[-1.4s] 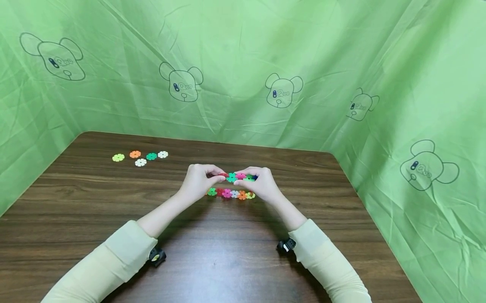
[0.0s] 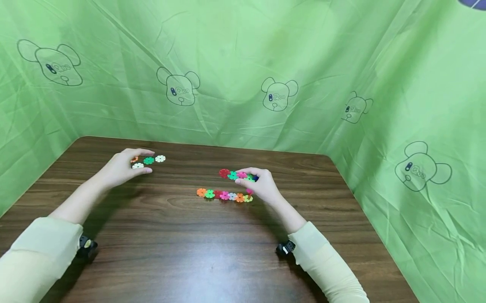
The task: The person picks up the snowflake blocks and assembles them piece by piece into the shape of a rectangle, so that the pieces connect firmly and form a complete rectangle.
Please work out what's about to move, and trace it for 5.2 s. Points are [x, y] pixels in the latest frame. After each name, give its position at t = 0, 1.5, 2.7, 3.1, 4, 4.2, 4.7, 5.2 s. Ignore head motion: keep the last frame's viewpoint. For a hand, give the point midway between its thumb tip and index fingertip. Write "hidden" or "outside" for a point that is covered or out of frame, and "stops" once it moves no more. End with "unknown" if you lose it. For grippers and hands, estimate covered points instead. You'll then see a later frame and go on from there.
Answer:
white snowflake block: [137, 166] [140, 170] [158, 166] [173, 165] [205, 174] [209, 176] stops
left hand: [150, 162] [134, 171] [154, 165] [170, 162] [202, 172] [206, 174] stops
right hand: [234, 177] [232, 177] [232, 178] [232, 178] [231, 179] [231, 180] [229, 181] [224, 185]

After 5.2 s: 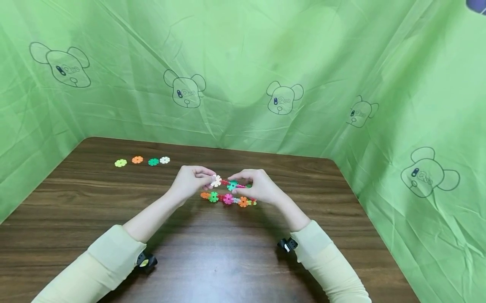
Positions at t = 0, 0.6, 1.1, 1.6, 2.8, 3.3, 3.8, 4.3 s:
left hand: [213, 178] [215, 180] [218, 180] [218, 179] [154, 159] [150, 162] [151, 168] [154, 167]

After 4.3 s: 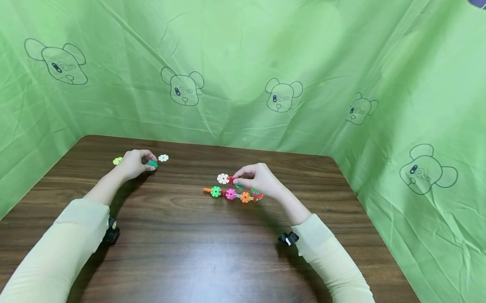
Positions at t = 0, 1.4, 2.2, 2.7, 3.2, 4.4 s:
green snowflake block: [153, 165] [208, 168] [215, 174] stops
left hand: [152, 165] [203, 169] [211, 175] [213, 175] [214, 176] [207, 169]
right hand: [232, 183] [233, 181] [233, 182] [231, 182] [226, 179] [223, 176]

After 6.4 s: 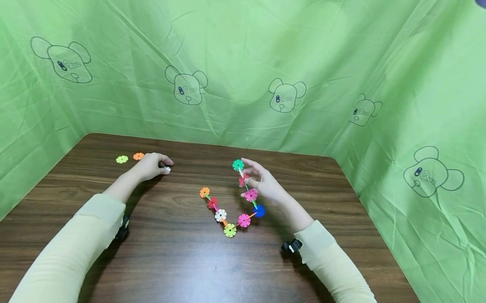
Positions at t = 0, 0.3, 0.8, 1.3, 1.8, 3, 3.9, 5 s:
multicolored snowflake block assembly: [234, 203] [229, 203] [226, 203] [219, 202] [218, 202] [218, 207] [220, 208] [221, 210]
white snowflake block: [241, 173] [242, 177] [240, 178] [236, 178] [235, 177] [235, 183] [237, 184] [242, 186]
green snowflake block: [238, 165] [240, 167] [239, 170] [235, 169] [235, 168] [234, 174] [236, 174] [242, 178]
white snowflake block: [166, 169] [166, 171] [167, 169] [182, 166] [210, 165] [228, 173] [231, 174] [235, 177]
left hand: [168, 168] [166, 171] [166, 169] [181, 162] [206, 164] [225, 175] [228, 175] [182, 154]
right hand: [242, 170] [241, 172] [239, 175] [233, 177] [233, 177] [234, 175] [235, 175] [239, 176]

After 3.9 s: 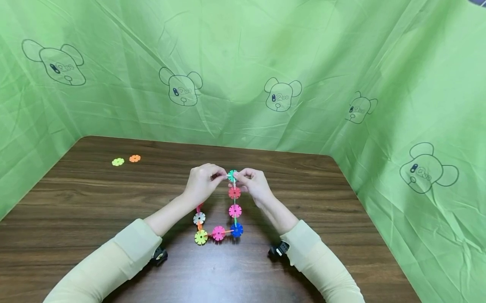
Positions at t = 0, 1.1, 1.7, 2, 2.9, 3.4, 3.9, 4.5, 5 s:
white snowflake block: [234, 185] [239, 188] [245, 190] stops
green snowflake block: [232, 176] [239, 179] [246, 182] stops
white snowflake block: [227, 176] [232, 178] [240, 179] [242, 180] [240, 181] [239, 180] stops
orange snowflake block: [134, 158] [134, 158] [134, 158] [134, 158] [140, 169] [141, 170] [156, 167] [185, 165] [208, 176]
left hand: [225, 177] [177, 156] [148, 156] [139, 159] [137, 167] [140, 169] [154, 164] [182, 163] [205, 173]
right hand: [232, 177] [236, 178] [245, 180] [246, 181] [244, 181] [243, 180] [242, 179] [240, 179] [238, 180]

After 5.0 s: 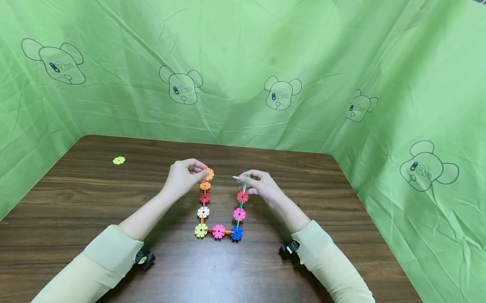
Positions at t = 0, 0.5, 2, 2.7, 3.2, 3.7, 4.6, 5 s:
orange snowflake block: [209, 174] [219, 176] [224, 181] [224, 180] [228, 178] stops
left hand: [205, 172] [216, 174] [221, 180] [203, 168] [166, 154] [130, 150] [118, 165] [122, 165]

